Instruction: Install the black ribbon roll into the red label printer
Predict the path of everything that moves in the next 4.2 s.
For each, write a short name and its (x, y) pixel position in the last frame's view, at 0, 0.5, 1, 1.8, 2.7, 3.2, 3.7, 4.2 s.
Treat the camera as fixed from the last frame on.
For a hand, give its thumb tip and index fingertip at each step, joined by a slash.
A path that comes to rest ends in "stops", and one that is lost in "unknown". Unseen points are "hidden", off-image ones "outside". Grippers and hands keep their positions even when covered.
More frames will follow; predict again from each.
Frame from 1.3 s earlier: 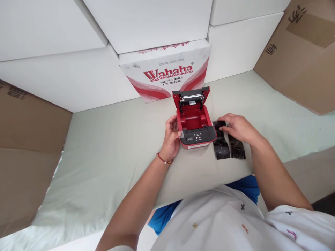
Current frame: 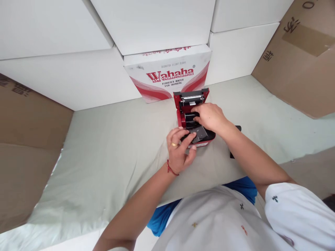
left hand: (191, 144)/(195, 134) (195, 146)/(204, 140) (193, 145)/(203, 138) (194, 146)/(197, 142) (180, 134)/(173, 125) (181, 135)/(171, 114) (182, 135)/(173, 121) (181, 132)/(177, 120)
right hand: (196, 117)/(191, 113) (203, 98)/(196, 96) (202, 113)/(192, 108) (202, 129)/(195, 127) (197, 149)/(188, 142) (200, 147)/(190, 143) (201, 145)/(189, 144) (196, 120)/(194, 120)

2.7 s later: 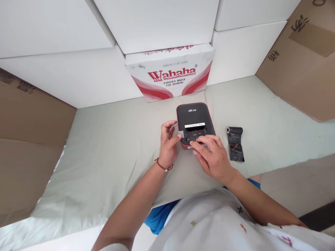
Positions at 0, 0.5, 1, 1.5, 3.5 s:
black ribbon roll: (193, 124) (193, 124) (193, 124) (193, 124) (213, 154)
left hand: (180, 135)/(174, 125) (181, 136)/(172, 115) (182, 135)/(173, 121) (181, 132)/(177, 121) (181, 132)/(178, 121)
right hand: (197, 151)/(188, 144) (200, 148)/(190, 144) (201, 147)/(189, 145) (197, 121)/(195, 120) unknown

